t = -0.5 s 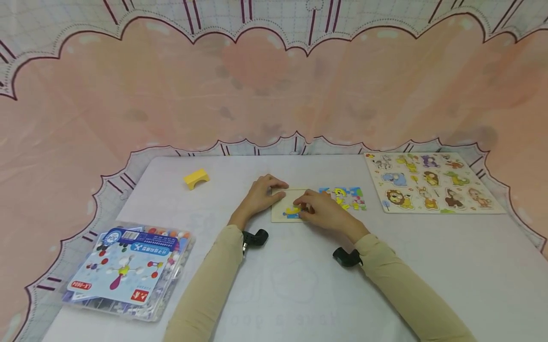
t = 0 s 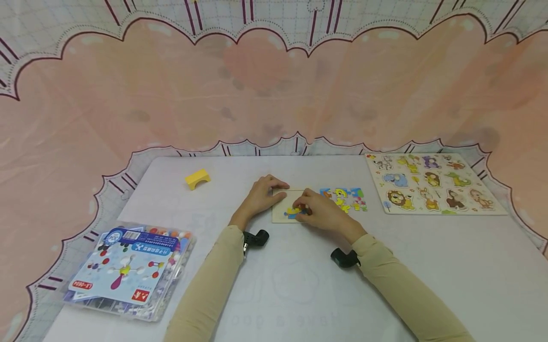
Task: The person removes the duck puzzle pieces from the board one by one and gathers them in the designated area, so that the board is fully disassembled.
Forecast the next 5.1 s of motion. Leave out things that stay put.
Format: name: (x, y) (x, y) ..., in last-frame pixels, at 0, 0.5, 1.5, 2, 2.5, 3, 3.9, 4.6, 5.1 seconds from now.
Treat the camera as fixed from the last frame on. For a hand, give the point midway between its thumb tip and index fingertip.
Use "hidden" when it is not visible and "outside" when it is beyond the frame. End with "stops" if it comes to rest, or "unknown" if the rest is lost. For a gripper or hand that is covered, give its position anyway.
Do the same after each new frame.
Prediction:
yellow and blue duck puzzle piece: (293, 212) (299, 208) (335, 210) (343, 215) (344, 219) (344, 219) hidden hidden hidden
right hand: (288, 214) (296, 211) (331, 215) (340, 218) (342, 221) (341, 221) (305, 213) stops

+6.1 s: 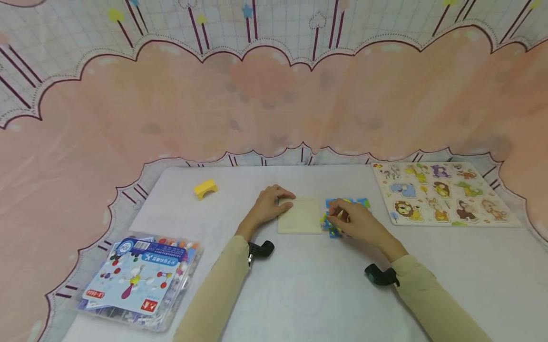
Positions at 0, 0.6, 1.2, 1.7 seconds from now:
blue corner duck puzzle piece: (327, 222) (356, 221) (368, 225) hidden
right hand: (323, 218) (345, 219) (363, 222) unknown

